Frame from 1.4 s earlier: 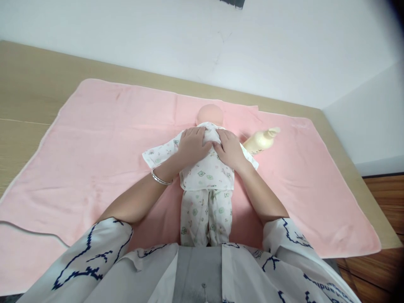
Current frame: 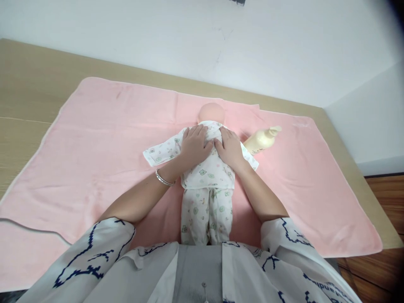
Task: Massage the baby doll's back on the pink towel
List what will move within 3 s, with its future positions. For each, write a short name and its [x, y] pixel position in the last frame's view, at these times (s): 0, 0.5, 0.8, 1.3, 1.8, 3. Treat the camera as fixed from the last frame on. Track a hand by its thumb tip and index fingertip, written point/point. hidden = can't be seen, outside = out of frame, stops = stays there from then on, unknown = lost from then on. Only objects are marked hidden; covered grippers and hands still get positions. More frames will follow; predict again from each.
left hand: [210, 141]/[208, 128] [211, 141]/[208, 129] [210, 140]/[208, 128] [206, 139]/[207, 129] [203, 138]/[204, 128] [241, 152]/[245, 147]
right hand: [215, 139]/[217, 128] [215, 139]/[216, 130] [215, 139]/[215, 127] [215, 142]/[215, 126] [213, 144]/[210, 130] [258, 153]/[253, 132]

